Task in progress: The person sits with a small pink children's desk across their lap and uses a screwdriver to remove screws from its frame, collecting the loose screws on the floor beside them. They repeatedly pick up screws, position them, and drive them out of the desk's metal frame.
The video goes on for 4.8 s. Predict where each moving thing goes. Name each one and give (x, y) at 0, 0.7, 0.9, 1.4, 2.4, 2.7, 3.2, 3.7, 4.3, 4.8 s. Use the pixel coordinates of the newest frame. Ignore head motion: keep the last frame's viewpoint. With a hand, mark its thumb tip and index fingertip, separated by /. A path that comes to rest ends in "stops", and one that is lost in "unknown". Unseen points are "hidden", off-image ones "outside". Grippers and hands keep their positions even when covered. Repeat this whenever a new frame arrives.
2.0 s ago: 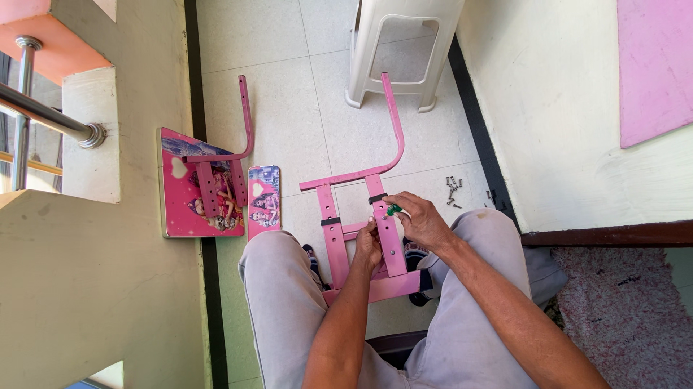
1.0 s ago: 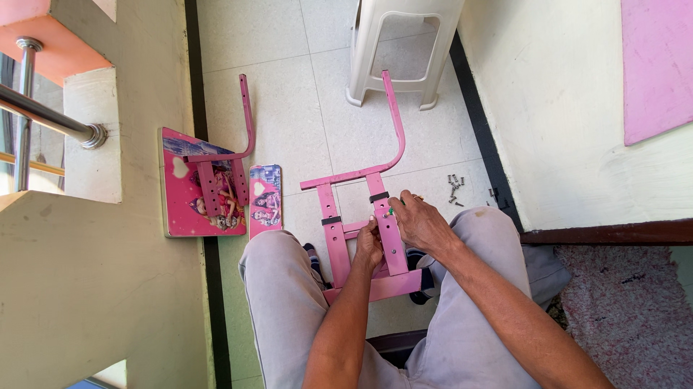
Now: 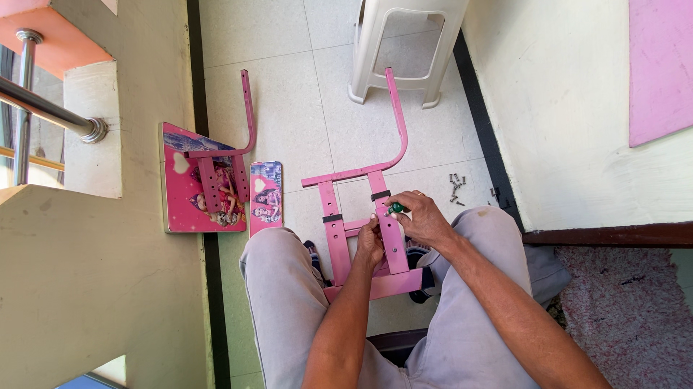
green-handled screwdriver: (395, 209) (394, 205) (393, 207) (394, 204) (393, 208) (390, 206) (435, 254) hidden hidden hidden
left hand: (372, 213)/(383, 218) (372, 212)/(383, 218) (372, 212)/(383, 218) (373, 213)/(383, 217) (373, 213)/(384, 218) (373, 213)/(383, 218) (374, 213)/(381, 219) (367, 213)/(376, 224) (366, 213)/(379, 222) (356, 214)/(376, 219)
right hand: (390, 217)/(385, 206) (389, 214)/(383, 199) (384, 218)/(385, 205) (385, 216)/(384, 201) (402, 207)/(385, 192) (398, 208)/(382, 192) (393, 206)/(396, 204) (384, 216)/(390, 215) (380, 222)/(387, 214) (379, 211)/(388, 205)

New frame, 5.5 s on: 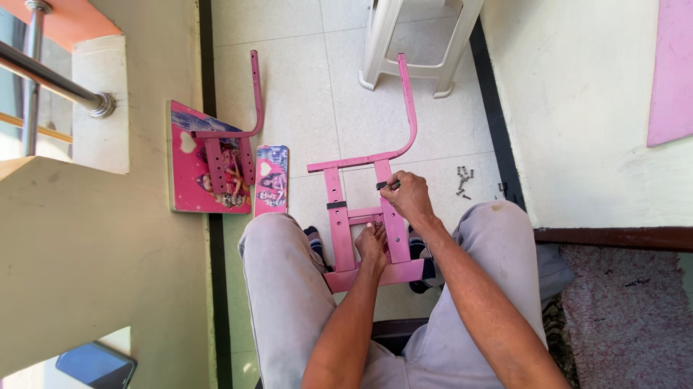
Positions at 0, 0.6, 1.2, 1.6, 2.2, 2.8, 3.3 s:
green-handled screwdriver: hidden (429, 232) (422, 215) (424, 215) (422, 220) (420, 227) (420, 226)
left hand: (367, 224)/(376, 223) (368, 187)/(372, 181) (373, 194)/(379, 191) (376, 196)/(381, 191) (373, 196)/(379, 190) (383, 201)/(386, 185) (397, 200)/(395, 187)
right hand: (383, 192)/(391, 187) (404, 188)/(404, 189) (393, 204)/(397, 193) (396, 201)/(398, 191) (391, 206)/(394, 193) (398, 199)/(393, 203) (403, 196)/(395, 207)

